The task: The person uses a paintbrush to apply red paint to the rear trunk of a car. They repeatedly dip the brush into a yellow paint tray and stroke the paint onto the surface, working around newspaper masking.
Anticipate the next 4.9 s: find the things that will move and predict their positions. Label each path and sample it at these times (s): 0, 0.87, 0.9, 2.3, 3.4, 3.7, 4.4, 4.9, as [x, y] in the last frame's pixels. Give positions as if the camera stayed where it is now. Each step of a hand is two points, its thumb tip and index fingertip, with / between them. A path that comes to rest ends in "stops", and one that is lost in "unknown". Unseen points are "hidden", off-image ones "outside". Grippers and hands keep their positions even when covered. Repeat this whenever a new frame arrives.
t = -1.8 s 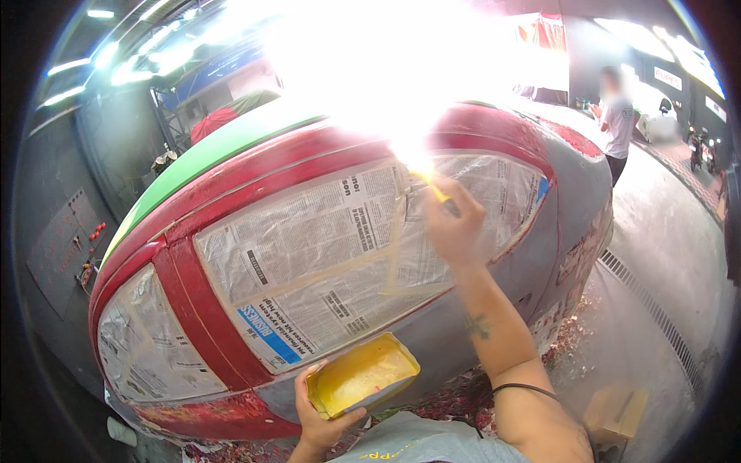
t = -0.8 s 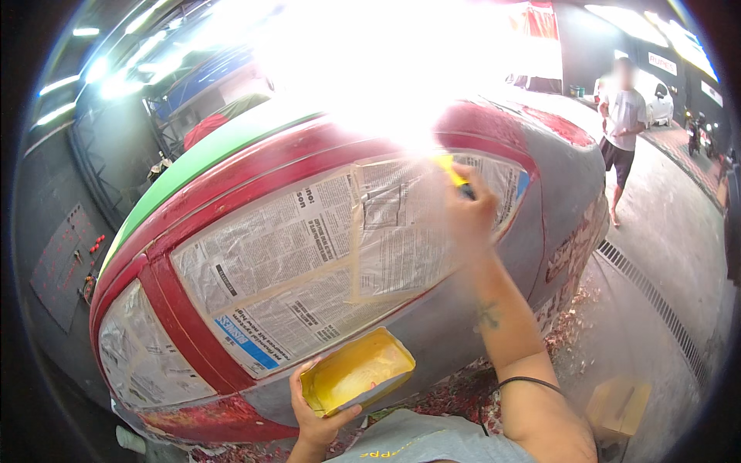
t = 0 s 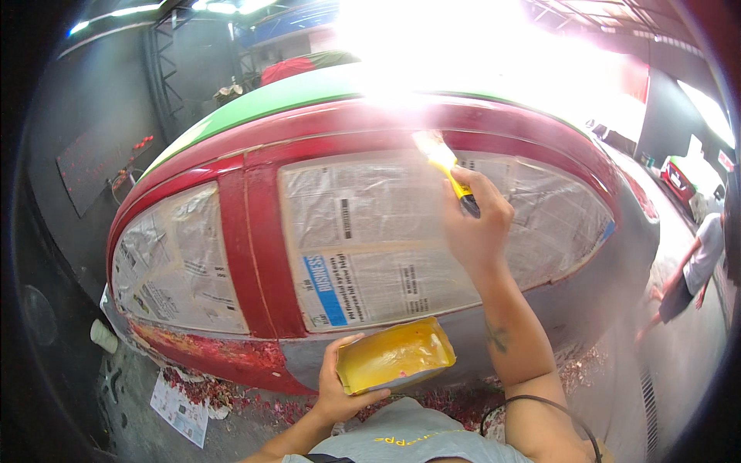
yellow-handled paintbrush: [446, 168] [352, 179] [342, 180] [524, 175] [592, 207] [620, 232] [624, 233] [569, 317]
yellow paint tray: [395, 357] [348, 363] [348, 363] [374, 357] [469, 347] [471, 344] [489, 341] [455, 345]
left hand: [389, 392]/[356, 339] [342, 396]/[316, 342] [341, 396]/[315, 342] [367, 393]/[335, 337] [464, 386]/[431, 329] [467, 384]/[434, 326] [483, 378]/[453, 323] [447, 379]/[419, 324]
right hand: [448, 181]/[455, 170] [365, 202]/[368, 190] [348, 206]/[350, 194] [525, 188]/[533, 178] [594, 221]/[598, 216] [620, 239]/[624, 236] [627, 243]/[629, 239] [581, 337]/[588, 324]

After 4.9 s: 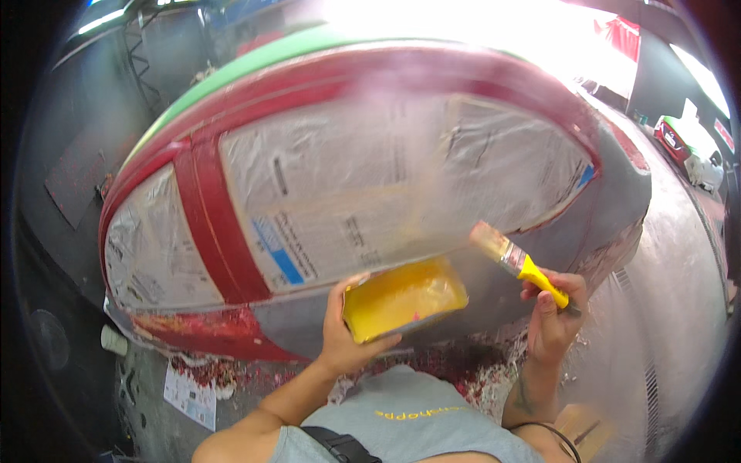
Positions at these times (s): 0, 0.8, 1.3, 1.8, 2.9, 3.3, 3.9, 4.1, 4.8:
yellow-handled paintbrush: [527, 269] [445, 293] [512, 292] [583, 162] [595, 174] [596, 170] [599, 187] [594, 183] [578, 163]
yellow paint tray: [404, 299] [383, 301] [441, 294] [441, 291] [449, 285] [454, 285] stops
left hand: [398, 336]/[363, 277] [378, 334]/[345, 276] [431, 331]/[405, 271] [435, 329]/[400, 271] [446, 325]/[410, 264] [449, 322]/[417, 262] stops
right hand: [543, 293]/[552, 278] [463, 297]/[469, 290] [547, 302]/[536, 300] [584, 173]/[588, 170] [595, 182]/[600, 180] [596, 178]/[601, 177] [598, 192]/[602, 192] [593, 192]/[597, 193] [575, 174]/[582, 170]

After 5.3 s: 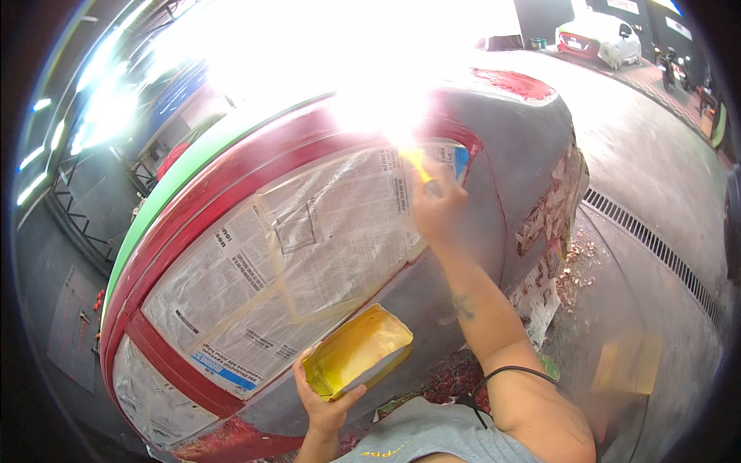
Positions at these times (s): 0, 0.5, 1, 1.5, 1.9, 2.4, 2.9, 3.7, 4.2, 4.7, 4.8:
yellow-handled paintbrush: [416, 161] [409, 157] [457, 153] [487, 167] [488, 168] [462, 158] [479, 156] [476, 151] [477, 153] [453, 157] [460, 157]
right hand: [417, 172]/[424, 163] [409, 166]/[415, 157] [458, 160]/[464, 156] [482, 172]/[489, 171] [485, 169]/[491, 168] [466, 164]/[474, 160] [473, 161]/[481, 158] [477, 157]/[483, 155] [476, 161]/[482, 159] [453, 168]/[459, 162] [451, 168]/[457, 163]

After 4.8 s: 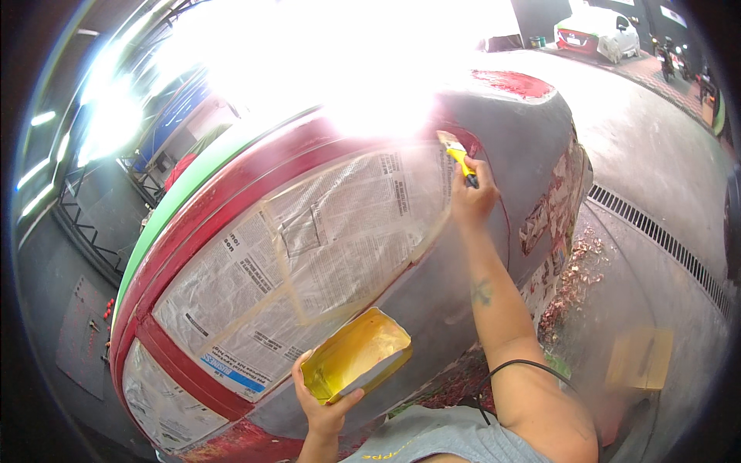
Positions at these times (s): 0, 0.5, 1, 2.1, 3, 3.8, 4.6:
yellow-handled paintbrush: [459, 157] [400, 171] [395, 163] [473, 155] [489, 177] [501, 180] [419, 323]
yellow paint tray: [355, 355] [352, 357] [346, 359] [359, 357] [361, 357] [360, 359] [406, 341]
left hand: [364, 393]/[312, 353] [361, 393]/[309, 355] [355, 395]/[304, 358] [367, 393]/[316, 353] [369, 395]/[317, 353] [370, 397]/[317, 355] [415, 375]/[369, 329]
right hand: [450, 170]/[456, 164] [412, 182]/[417, 172] [393, 177]/[400, 167] [472, 165]/[479, 164] [492, 182]/[496, 177] [505, 183]/[510, 181] [427, 322]/[435, 313]

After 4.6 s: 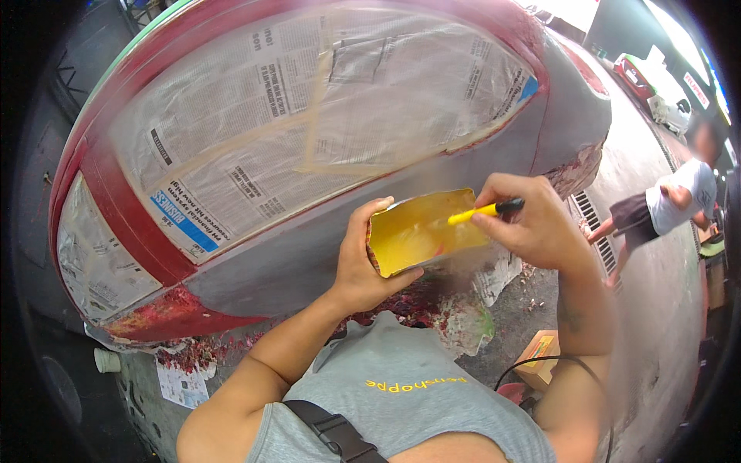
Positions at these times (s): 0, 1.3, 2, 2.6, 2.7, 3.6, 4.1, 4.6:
yellow-handled paintbrush: [469, 215] [549, 110] [546, 115] [553, 92] [556, 95] [513, 63] [378, 21] [371, 89]
yellow paint tray: [426, 231] [397, 231] [396, 234] [390, 235] [388, 235] [369, 238] [292, 266] [265, 266]
left hand: [419, 274]/[389, 203] [392, 272]/[351, 209] [391, 275]/[351, 212] [387, 277]/[345, 214] [386, 278]/[344, 215] [367, 282]/[320, 223] [295, 308]/[248, 254] [270, 306]/[224, 253]
right hand: [480, 217]/[489, 211] [546, 111]/[555, 109] [548, 115]/[550, 117] [552, 95]/[555, 96] [552, 97]/[555, 97] [510, 71]/[520, 67] [374, 38]/[384, 19] [394, 101]/[398, 93]

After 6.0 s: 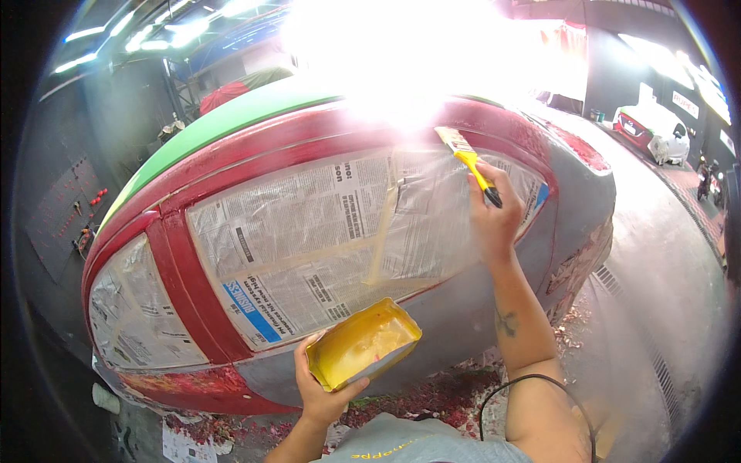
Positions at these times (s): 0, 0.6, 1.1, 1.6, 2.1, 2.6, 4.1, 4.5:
yellow-handled paintbrush: [468, 161] [474, 163] [386, 169] [485, 160] [380, 171] [323, 180] [396, 177] [409, 171]
yellow paint tray: [362, 345] [366, 349] [364, 347] [357, 349] [334, 357] [316, 363] [302, 362] [294, 362]
left hand: [369, 380]/[319, 335] [373, 384]/[322, 342] [371, 383]/[321, 340] [363, 384]/[313, 341] [341, 390]/[293, 349] [325, 397]/[278, 355] [308, 395]/[264, 355] [303, 395]/[258, 355]
right hand: [472, 179]/[480, 168] [472, 178]/[479, 166] [391, 190]/[394, 176] [482, 176]/[489, 166] [383, 191]/[389, 176] [332, 203]/[330, 188] [391, 198]/[397, 187] [406, 187]/[413, 175]

